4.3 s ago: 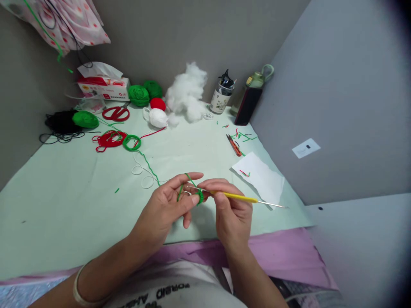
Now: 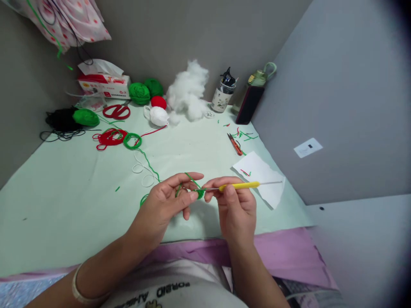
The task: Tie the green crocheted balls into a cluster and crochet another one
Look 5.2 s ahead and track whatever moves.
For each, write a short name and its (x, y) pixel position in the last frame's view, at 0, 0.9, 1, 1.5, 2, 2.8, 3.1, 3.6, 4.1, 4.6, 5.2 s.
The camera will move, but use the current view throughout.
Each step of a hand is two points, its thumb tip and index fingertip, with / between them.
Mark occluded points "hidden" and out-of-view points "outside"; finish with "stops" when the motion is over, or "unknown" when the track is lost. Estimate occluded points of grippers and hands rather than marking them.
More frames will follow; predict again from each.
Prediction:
yellow-handled crochet hook: (239, 186) (248, 199) (239, 193) (245, 194) (241, 190) (238, 193) (239, 182) (247, 230) (253, 207) (234, 214) (239, 188)
small green crochet piece with yarn: (200, 193) (194, 190) (197, 194) (194, 186) (201, 193) (199, 193) (202, 194) (199, 193) (194, 190) (200, 194) (203, 195)
right hand: (227, 185)/(214, 186) (230, 192)/(217, 190) (224, 190)/(213, 189) (227, 188)/(218, 186) (226, 186)/(214, 186) (221, 189)/(210, 188) (233, 179)/(221, 185) (218, 210)/(205, 204) (224, 197)/(213, 192) (214, 200)/(204, 192) (225, 185)/(215, 187)

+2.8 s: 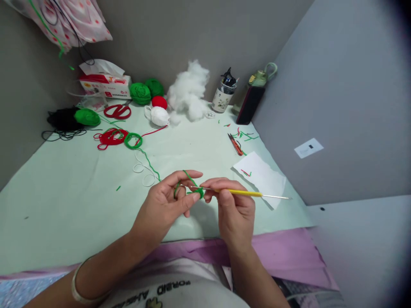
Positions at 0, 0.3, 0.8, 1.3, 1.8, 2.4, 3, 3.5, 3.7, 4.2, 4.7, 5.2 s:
yellow-handled crochet hook: (239, 192) (240, 182) (248, 229) (253, 207) (234, 213) (240, 188) (243, 229) (242, 227) (226, 234) (246, 201) (243, 200) (241, 194)
right hand: (221, 189)/(211, 188) (233, 179)/(222, 185) (219, 209)/(205, 204) (225, 196)/(213, 192) (214, 199)/(205, 191) (225, 185)/(216, 186) (217, 211)/(204, 205) (214, 210)/(202, 205) (206, 208)/(195, 199) (230, 196)/(219, 193) (217, 194)/(209, 190) (225, 189)/(216, 189)

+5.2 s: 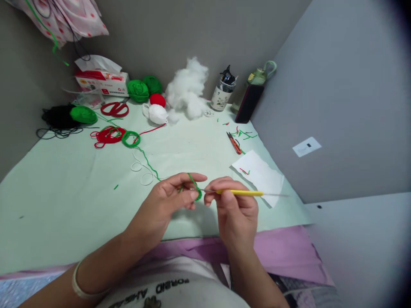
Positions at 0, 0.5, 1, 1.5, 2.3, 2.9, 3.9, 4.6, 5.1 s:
yellow-handled crochet hook: (240, 192) (242, 185) (250, 220) (252, 211) (235, 181) (217, 229) (240, 188) (234, 187) (236, 188)
small green crochet piece with yarn: (198, 194) (202, 193) (198, 192) (194, 189) (200, 200) (195, 185) (197, 191) (199, 189) (201, 190)
left hand: (201, 190)/(204, 178) (202, 190)/(204, 174) (199, 190)/(200, 177) (199, 186)/(201, 171) (206, 202)/(211, 183) (204, 186)/(201, 169) (203, 187)/(204, 170) (201, 189)/(190, 158) (204, 189)/(197, 164)
right hand: (224, 188)/(215, 188) (232, 182)/(220, 184) (218, 206)/(208, 198) (225, 199)/(214, 192) (231, 177)/(220, 185) (205, 200)/(196, 191) (226, 183)/(219, 182) (220, 183)/(212, 183) (223, 183)/(214, 183)

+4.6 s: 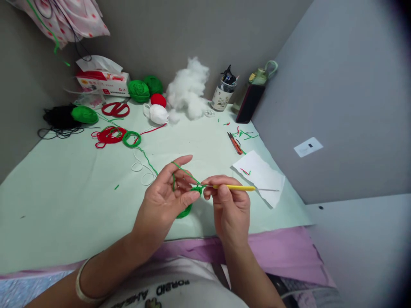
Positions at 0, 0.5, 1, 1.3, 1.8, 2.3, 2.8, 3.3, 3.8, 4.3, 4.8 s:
yellow-handled crochet hook: (234, 187) (236, 188) (245, 190) (246, 229) (250, 225) (231, 246) (228, 239) (246, 200) (216, 248) (244, 198) (239, 196)
small green crochet piece with yarn: (198, 189) (200, 190) (197, 193) (196, 191) (197, 193) (193, 189) (198, 194) (199, 197) (191, 184) (193, 192) (201, 194)
left hand: (200, 189)/(190, 158) (204, 190)/(197, 164) (198, 189)/(195, 166) (197, 190)/(194, 171) (201, 191)/(197, 172) (195, 191)/(194, 173) (201, 191)/(195, 165) (202, 193)/(202, 176) (189, 183)/(189, 171) (194, 185)/(200, 176) (204, 191)/(202, 175)
right hand: (220, 183)/(211, 183) (223, 184)/(214, 183) (230, 188)/(218, 188) (215, 211)/(206, 201) (219, 212)/(208, 202) (201, 210)/(194, 200) (206, 207)/(197, 198) (231, 196)/(221, 193) (201, 215)/(190, 205) (226, 193)/(216, 191) (222, 191)/(212, 189)

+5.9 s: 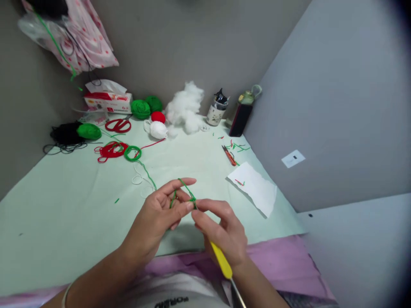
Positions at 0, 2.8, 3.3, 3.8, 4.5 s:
yellow-handled crochet hook: (220, 258) hidden hidden (187, 210) (208, 241)
small green crochet piece with yarn: (193, 203) hidden hidden (173, 190) (189, 201)
right hand: (197, 222)/(187, 213) (238, 127)/(245, 116) unknown

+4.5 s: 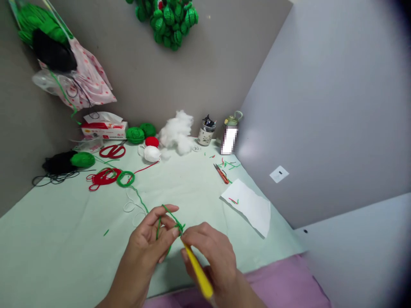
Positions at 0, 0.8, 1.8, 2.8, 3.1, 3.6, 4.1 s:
yellow-handled crochet hook: (199, 273) (220, 224) (204, 225) (222, 248) (224, 242) (198, 276) (206, 255)
left hand: (179, 221)/(175, 209) (183, 224)/(181, 201) (186, 227)/(186, 209) (180, 224)/(181, 208) (180, 224)/(180, 210) (184, 224)/(185, 207) (185, 221)/(185, 205)
right hand: (188, 252)/(176, 239) (212, 221)/(201, 221) (189, 226)/(186, 222) (197, 240)/(186, 234) (201, 235)/(189, 231) (188, 240)/(176, 231) (189, 233)/(177, 226)

